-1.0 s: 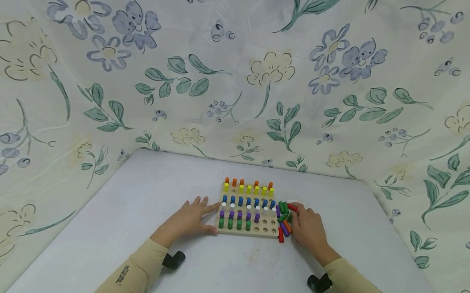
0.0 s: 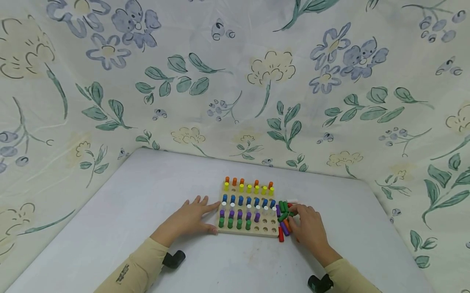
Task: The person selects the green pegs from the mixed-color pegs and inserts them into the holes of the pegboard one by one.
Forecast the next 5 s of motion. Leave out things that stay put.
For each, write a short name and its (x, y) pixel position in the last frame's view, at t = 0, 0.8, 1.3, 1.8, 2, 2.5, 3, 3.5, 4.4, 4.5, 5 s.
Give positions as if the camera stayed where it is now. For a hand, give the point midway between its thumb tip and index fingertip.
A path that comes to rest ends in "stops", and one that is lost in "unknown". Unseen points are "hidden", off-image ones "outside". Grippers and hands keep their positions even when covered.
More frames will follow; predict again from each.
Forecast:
green peg: (292, 214) (291, 212) (288, 212) (285, 215) (283, 216) (281, 217) (277, 218) (270, 220) (260, 224) stops
right hand: (276, 213) (276, 212) (272, 213) (269, 215) (267, 215) (265, 216) (260, 218) (255, 219) (247, 223) stops

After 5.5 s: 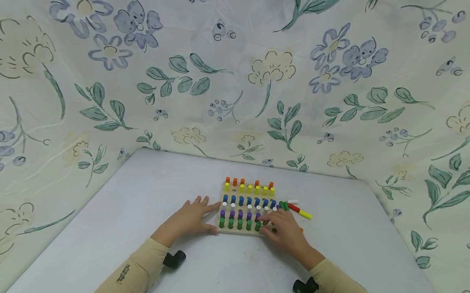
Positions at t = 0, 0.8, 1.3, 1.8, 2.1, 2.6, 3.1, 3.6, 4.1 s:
right hand: (247, 223) (253, 222) (259, 221) (267, 217) (270, 214) (270, 213) stops

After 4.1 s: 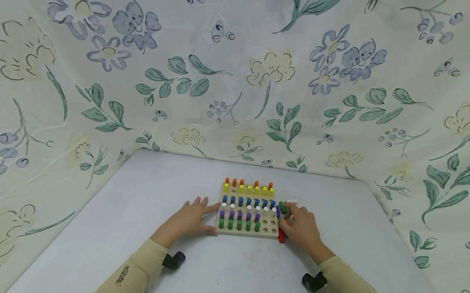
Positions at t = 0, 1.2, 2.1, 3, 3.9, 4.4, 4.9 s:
green peg: (286, 215) (288, 213) (285, 215) (284, 214) (280, 217) (276, 220) (273, 221)
right hand: (270, 211) (271, 209) (269, 215) (269, 214) (265, 217) (261, 219) (257, 221)

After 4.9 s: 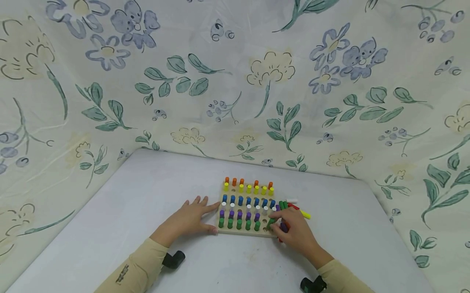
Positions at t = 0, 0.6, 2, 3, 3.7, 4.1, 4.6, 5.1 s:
right hand: (257, 220) (255, 222) (253, 224) (260, 220) (270, 214) (272, 212) (271, 209) (271, 207)

